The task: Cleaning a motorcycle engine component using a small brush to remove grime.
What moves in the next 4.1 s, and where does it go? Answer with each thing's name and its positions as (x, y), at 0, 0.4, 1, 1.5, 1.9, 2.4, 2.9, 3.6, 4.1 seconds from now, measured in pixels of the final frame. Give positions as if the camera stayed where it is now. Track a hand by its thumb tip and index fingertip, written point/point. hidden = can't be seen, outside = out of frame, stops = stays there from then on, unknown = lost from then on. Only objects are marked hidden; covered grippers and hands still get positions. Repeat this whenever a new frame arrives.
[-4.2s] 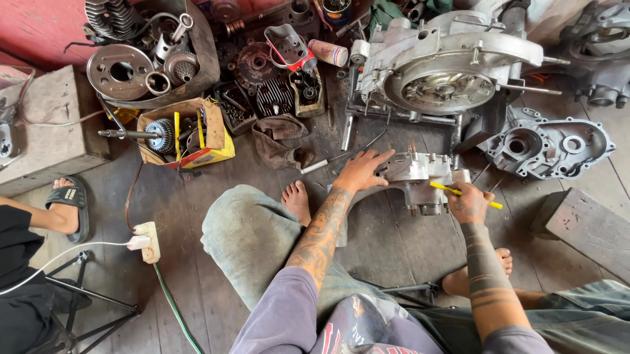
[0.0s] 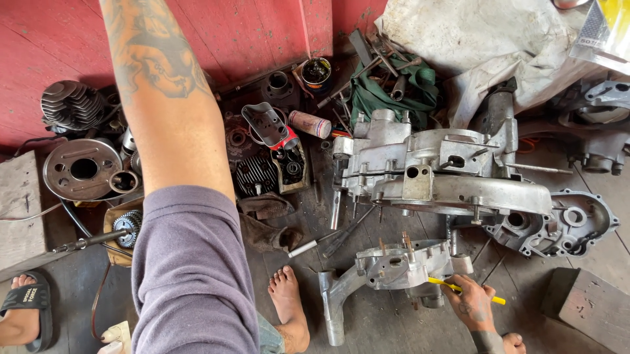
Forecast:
yellow-handled small brush: (466, 290) (464, 288) (464, 283) (455, 281) (458, 282) (454, 290) (446, 288) (447, 296) (445, 295)
silver crankcase half with mounting arm: (399, 274) (399, 274) (399, 274) (399, 274) (407, 274) (409, 270) stops
right hand: (443, 286)/(446, 286) (439, 285)/(443, 288) (439, 280)/(443, 279) (436, 279)/(438, 274) (438, 279)/(436, 273) (433, 286)/(433, 281) (435, 286)/(432, 278) (434, 293)/(432, 286) (436, 286)/(436, 282)

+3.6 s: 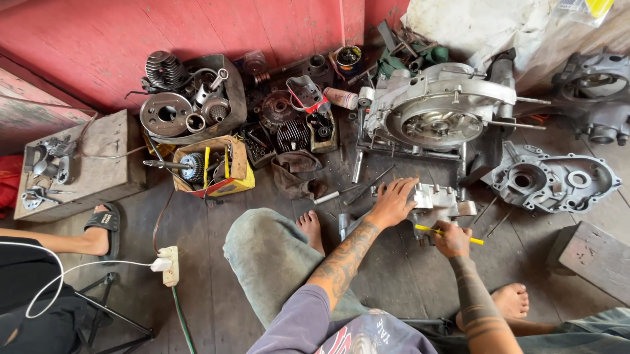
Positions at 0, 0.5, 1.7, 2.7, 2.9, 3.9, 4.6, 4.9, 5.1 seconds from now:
yellow-handled small brush: (449, 234) (449, 240) (450, 225) (486, 232) (443, 227) (477, 223) (451, 230) (484, 242) (452, 233)
right hand: (438, 231)/(437, 227) (441, 231)/(441, 230) (438, 227)/(437, 230) (468, 229)/(463, 228) (434, 225)/(429, 225) (459, 219)/(460, 219) (438, 229)/(439, 225) (459, 233)/(460, 231) (436, 229)/(438, 228)

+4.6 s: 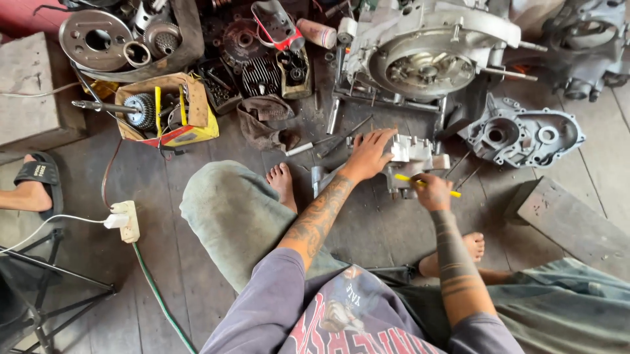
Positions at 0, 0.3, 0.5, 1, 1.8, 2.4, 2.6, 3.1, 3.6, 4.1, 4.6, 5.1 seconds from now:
yellow-handled small brush: (427, 186) (458, 197) (428, 189) (439, 198) (438, 192) (435, 196) (459, 210) (455, 205) (442, 199) (433, 198) (439, 210) (472, 214)
silver crankcase half with mounting arm: (394, 161) (392, 163) (393, 163) (394, 166) (403, 166) (402, 167) (404, 162) stops
left hand: (394, 155)/(396, 132) (394, 156)/(397, 133) (394, 156)/(396, 133) (394, 156)/(396, 134) (394, 160)/(399, 135) (384, 171)/(396, 143) (383, 173)/(396, 142) (385, 171)/(399, 143) (382, 171)/(399, 142) (383, 172)/(398, 143) (383, 173)/(399, 144) (379, 176)/(394, 145)
right hand: (415, 184)/(416, 180) (435, 189)/(436, 186) (413, 185)/(415, 183) (424, 191)/(424, 188) (420, 186)/(423, 183) (422, 189)/(425, 187) (444, 200)/(446, 200) (439, 192)/(440, 196) (437, 190)/(436, 191) (432, 196)/(431, 195) (431, 204)/(431, 201) (455, 207)/(446, 208)

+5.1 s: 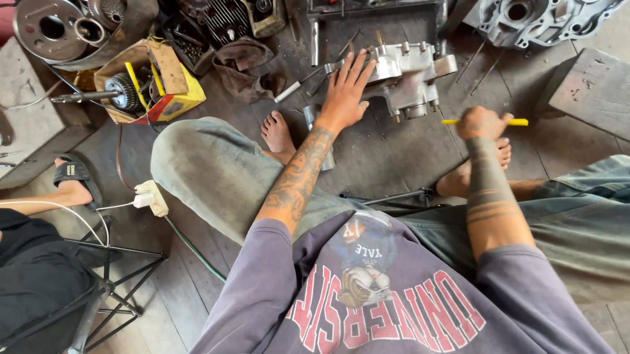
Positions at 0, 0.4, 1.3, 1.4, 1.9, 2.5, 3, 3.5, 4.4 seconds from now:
yellow-handled small brush: (484, 122) (478, 122) (413, 83) (401, 71) (374, 70) (395, 46) (380, 59) (404, 39) (416, 44)
silver crankcase half with mounting arm: (391, 78) (389, 75) (375, 84) (372, 82) (368, 82) (366, 87) (364, 80) (372, 78) (371, 77)
left hand: (366, 102)/(374, 61) (367, 106)/(372, 64) (356, 124)/(361, 84) (355, 127)/(359, 88) (350, 130)/(355, 94) (287, 111)/(284, 80) (322, 134)/(314, 122) (336, 152)/(326, 146) (340, 160)/(328, 149)
right hand: (463, 119)/(454, 122) (458, 121)/(449, 120) (396, 77)/(391, 71) (387, 70)/(382, 63) (355, 66)/(357, 70) (379, 62)/(369, 69) (367, 74)/(365, 78) (382, 60)/(384, 64) (393, 61)/(392, 66)

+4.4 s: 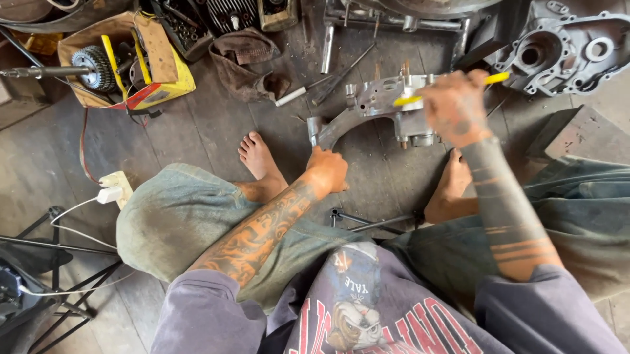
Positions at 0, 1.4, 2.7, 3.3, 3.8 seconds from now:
yellow-handled small brush: (451, 89) (441, 88) (456, 88) (464, 83) (451, 91)
left hand: (348, 187)/(335, 173) (347, 179)/(333, 167) (354, 159)/(341, 134) (359, 127)/(352, 89) (355, 126)/(348, 91)
right hand: (423, 102)/(422, 107) (418, 97)/(411, 95) (430, 98)/(425, 97) (432, 93)/(430, 92) (428, 98)/(427, 102)

